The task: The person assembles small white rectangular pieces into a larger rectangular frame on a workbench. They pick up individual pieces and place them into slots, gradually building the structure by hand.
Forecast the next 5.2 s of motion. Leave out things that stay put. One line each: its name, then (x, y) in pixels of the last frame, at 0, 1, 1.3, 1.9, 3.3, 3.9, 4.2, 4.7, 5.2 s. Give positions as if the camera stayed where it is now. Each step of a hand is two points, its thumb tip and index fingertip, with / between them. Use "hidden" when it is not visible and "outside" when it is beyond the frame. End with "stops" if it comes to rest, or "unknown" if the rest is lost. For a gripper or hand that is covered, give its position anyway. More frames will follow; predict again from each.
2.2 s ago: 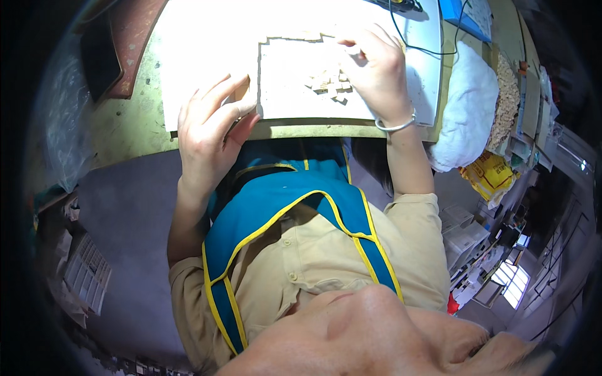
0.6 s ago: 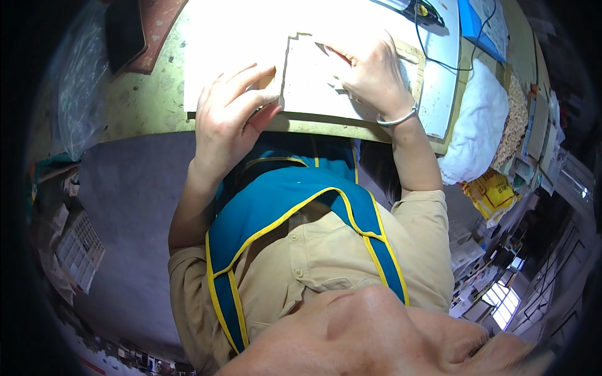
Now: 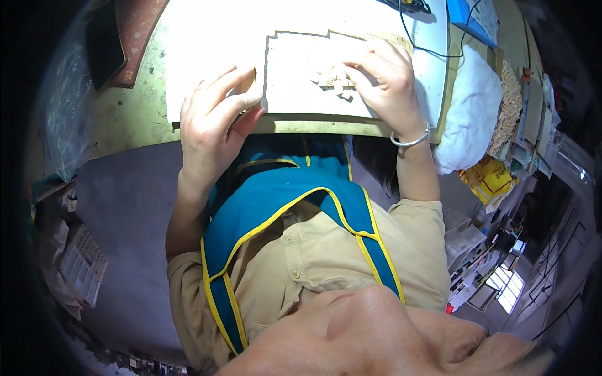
small white rectangular tile: (341, 68) (292, 48) (291, 50) (276, 40) hidden hidden hidden hidden hidden
small white rectangular tile: hidden hidden hidden hidden (316, 80) (283, 59) (280, 50) (278, 48) (275, 44)
right hand: (348, 69)/(349, 62) (296, 56)/(294, 45) (294, 56)/(296, 43) (282, 49)/(280, 40) (321, 91)/(321, 74) (289, 66)/(288, 54) (287, 60)/(288, 45) (286, 58)/(287, 47) (278, 57)/(284, 46)

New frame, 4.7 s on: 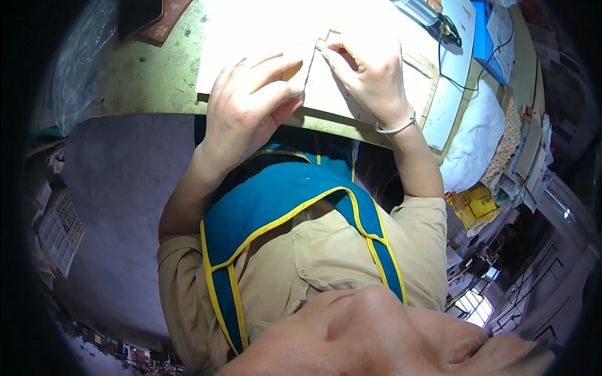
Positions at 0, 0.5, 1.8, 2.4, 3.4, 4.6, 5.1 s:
small white rectangular tile: hidden hidden (330, 65) (328, 62) (320, 50) stops
small white rectangular tile: hidden hidden hidden hidden hidden (363, 91) (321, 68)
right hand: (326, 57)/(329, 47) (320, 54)/(327, 45) (334, 77)/(339, 66) (334, 76)/(335, 61) (323, 65)/(326, 50) (367, 95)/(374, 84) (324, 86)/(323, 68)

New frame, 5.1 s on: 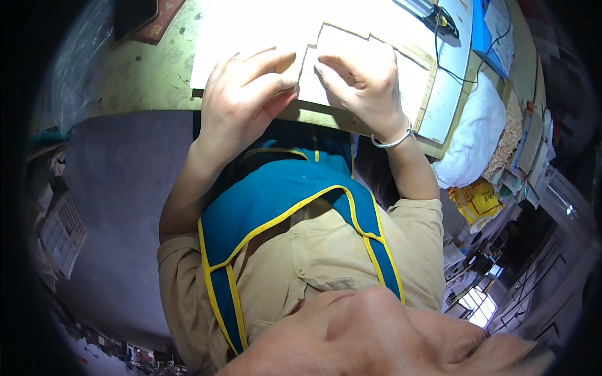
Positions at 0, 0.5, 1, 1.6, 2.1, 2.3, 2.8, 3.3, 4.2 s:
small white rectangular tile: (316, 61) (311, 53) (310, 48) (309, 48) (309, 48) hidden hidden hidden hidden
small white rectangular tile: hidden hidden hidden (360, 85) (311, 68) (307, 58) stops
small white rectangular tile: hidden hidden hidden hidden hidden hidden hidden (384, 61) (309, 80)
right hand: (319, 79)/(318, 62) (317, 62)/(320, 52) (311, 56)/(316, 48) (361, 90)/(365, 79) (314, 75)/(312, 63) (311, 70)/(308, 60) (310, 69)/(306, 54) (393, 65)/(392, 59) (313, 86)/(311, 75)

